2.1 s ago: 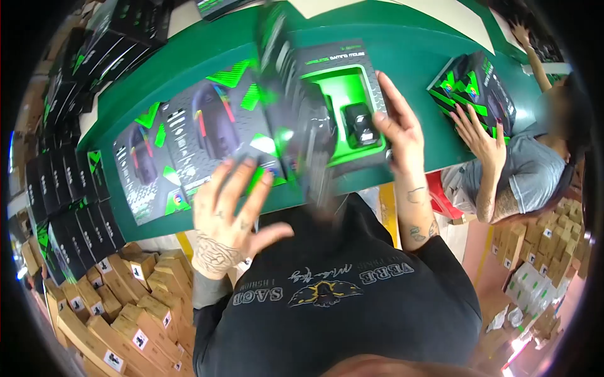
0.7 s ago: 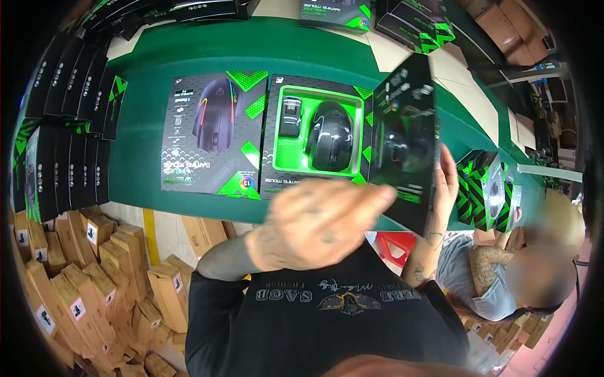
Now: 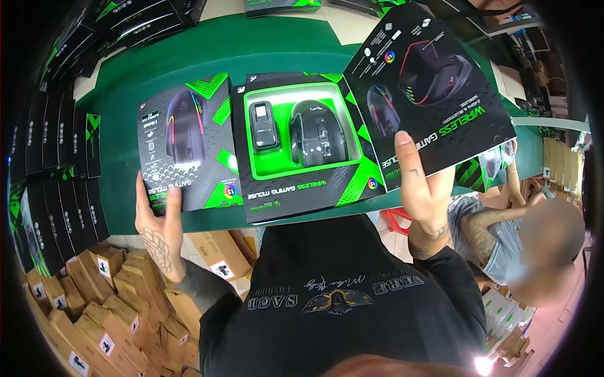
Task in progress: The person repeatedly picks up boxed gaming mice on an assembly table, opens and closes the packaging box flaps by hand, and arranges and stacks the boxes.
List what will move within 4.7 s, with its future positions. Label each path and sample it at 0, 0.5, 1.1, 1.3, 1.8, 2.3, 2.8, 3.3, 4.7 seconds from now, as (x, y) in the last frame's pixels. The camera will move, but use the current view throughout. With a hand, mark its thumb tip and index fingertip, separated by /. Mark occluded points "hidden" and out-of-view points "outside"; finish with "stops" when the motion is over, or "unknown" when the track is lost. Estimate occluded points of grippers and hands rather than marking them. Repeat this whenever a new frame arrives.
black and green gaming mouse box: (187, 146) (191, 149) (194, 141) (193, 135) (192, 148) (187, 140) (187, 140) (187, 140) outside
black and green gaming mouse box: (302, 141) (299, 135) (307, 202) (313, 191) (298, 142) (276, 233) hidden hidden hidden
black and green gaming mouse box: hidden hidden (411, 138) (411, 138) (411, 138) (411, 138) (411, 138) (411, 138) (489, 44)
black and green gaming mouse box: hidden hidden (458, 133) (458, 133) (458, 133) (458, 133) (458, 133) (443, 131) (517, 76)
left hand: (175, 186)/(139, 171) (191, 217)/(146, 179) (256, 193)/(258, 140) (258, 185)/(255, 127) (151, 216)/(110, 229) (237, 318)/(226, 184) unknown
right hand: (403, 135)/(398, 135) (394, 153)/(393, 150) (352, 187)/(355, 148) (346, 182)/(351, 169) (396, 171)/(401, 159) (370, 287)/(381, 227) (425, 228)/(446, 188) (462, 157)/(475, 144) (531, 87)/(524, 75)

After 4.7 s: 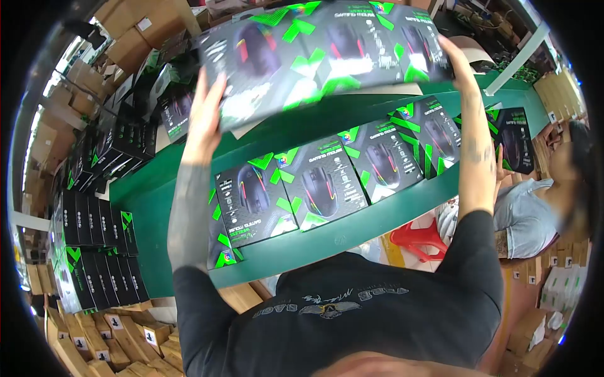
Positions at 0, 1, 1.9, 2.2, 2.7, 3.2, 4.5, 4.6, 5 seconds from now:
black and green gaming mouse box: (219, 231) (214, 227) (199, 222) (201, 227) (191, 222) stops
black and green gaming mouse box: (255, 198) (242, 213) (236, 240) (227, 216) (233, 214) (171, 236) stops
black and green gaming mouse box: (321, 184) (321, 184) (321, 184) (321, 184) (321, 184) (318, 182) (266, 208) (265, 213) (262, 226)
black and green gaming mouse box: (382, 162) (382, 162) (382, 162) (382, 162) (382, 162) (375, 158) (332, 181) (323, 183) (331, 194)
left hand: (222, 81)/(207, 74) (209, 268)/(169, 250) (234, 243)/(211, 210) (202, 256)/(180, 247) (242, 293)/(225, 301) (323, 228)/(307, 190) (229, 251)/(221, 240) (234, 258)/(225, 248) (251, 271)/(240, 260)
right hand: (439, 42)/(432, 37) (234, 164)/(243, 161) (252, 127)/(256, 143) (266, 122)/(268, 140) (243, 180)/(238, 160) (377, 153)/(389, 131) (345, 146)/(341, 128) (342, 178)/(331, 158) (337, 290)/(312, 253)

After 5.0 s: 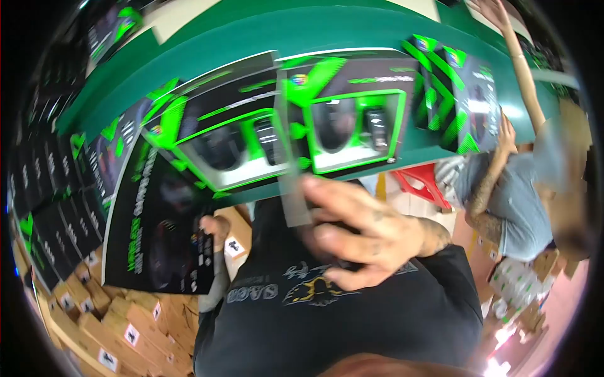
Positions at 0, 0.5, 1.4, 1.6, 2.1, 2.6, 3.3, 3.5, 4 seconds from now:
black and green gaming mouse box: (119, 157) (119, 157) (62, 194) hidden hidden hidden hidden hidden hidden
black and green gaming mouse box: (115, 151) (115, 151) (124, 143) (110, 21) outside outside hidden hidden hidden
black and green gaming mouse box: (231, 137) (237, 110) (222, 89) outside outside stops
black and green gaming mouse box: (351, 113) (348, 98) (373, 48) outside outside hidden hidden hidden hidden
black and green gaming mouse box: (472, 99) (472, 99) (472, 99) (472, 99) (472, 99) (472, 99) (488, 110) (482, 110) (384, 78)
black and green gaming mouse box: (429, 85) (429, 85) (429, 85) (429, 85) (429, 85) (429, 85) (429, 85) (429, 85) (294, 82)
left hand: (215, 201)/(199, 188) (211, 190)/(194, 158) (97, 197)/(90, 181) (67, 125)/(69, 107) unknown
right hand: (336, 267)/(315, 227) (403, 124)/(424, 88) (427, 83)/(453, 53) unknown

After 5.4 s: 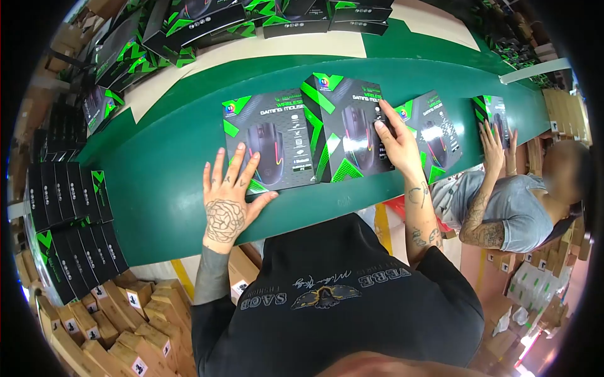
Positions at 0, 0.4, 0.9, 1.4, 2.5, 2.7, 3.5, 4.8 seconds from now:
black and green gaming mouse box: (349, 127) (332, 132) (348, 130) (339, 139) outside outside (120, 24) (120, 24)
black and green gaming mouse box: (269, 141) (251, 160) (254, 163) (246, 182) (156, 45) (142, 17) hidden hidden
black and green gaming mouse box: (430, 132) (430, 132) (430, 132) (430, 132) (430, 132) (430, 132) (351, 129) (313, 138)
left hand: (271, 195)/(256, 154) (261, 209)/(228, 173) (205, 209)/(197, 197) (239, 234)/(214, 216) (169, 110)/(99, 76) (130, 57)/(113, 43) (339, 188)/(317, 130) (280, 196)/(278, 191)
right hand: (377, 125)/(380, 104) (362, 131)/(372, 106) (342, 173)/(333, 113) (341, 268)/(313, 226) (330, 26)/outside outside (392, 157)/(400, 127) (367, 184)/(370, 138)

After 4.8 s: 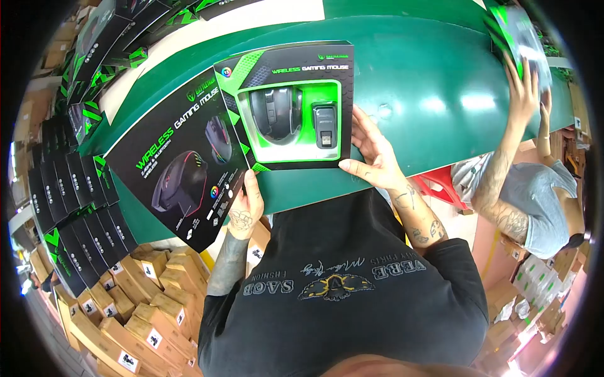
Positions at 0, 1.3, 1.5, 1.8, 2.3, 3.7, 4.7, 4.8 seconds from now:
black and green gaming mouse box: (288, 108) (26, 235) (27, 224) (28, 227) (27, 239) stops
left hand: (252, 174)/(253, 168) (33, 248)/(38, 257) (38, 240)/(34, 247) (38, 241)/(36, 248) (35, 153)/(32, 149) (71, 150)/(54, 148) (94, 231)/(63, 232) (80, 242)/(53, 255)
right hand: (343, 165)/(350, 106) (327, 127)/(323, 113) (332, 123)/(329, 113) (334, 119)/(334, 111) (342, 115)/(342, 110) (364, 118)/(362, 113) (379, 123)/(377, 118) (379, 123)/(377, 118)

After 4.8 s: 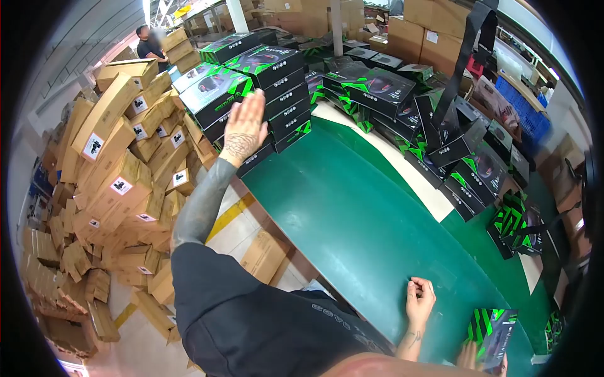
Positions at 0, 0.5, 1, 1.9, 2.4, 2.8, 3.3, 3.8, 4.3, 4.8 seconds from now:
black and green gaming mouse box: (347, 74) (347, 74) (347, 74) (345, 66) (344, 63) (339, 70) (335, 74) (344, 65) hidden hidden
left hand: (262, 122)/(256, 95) (216, 106)/(185, 107) (336, 166)/(323, 145) unknown

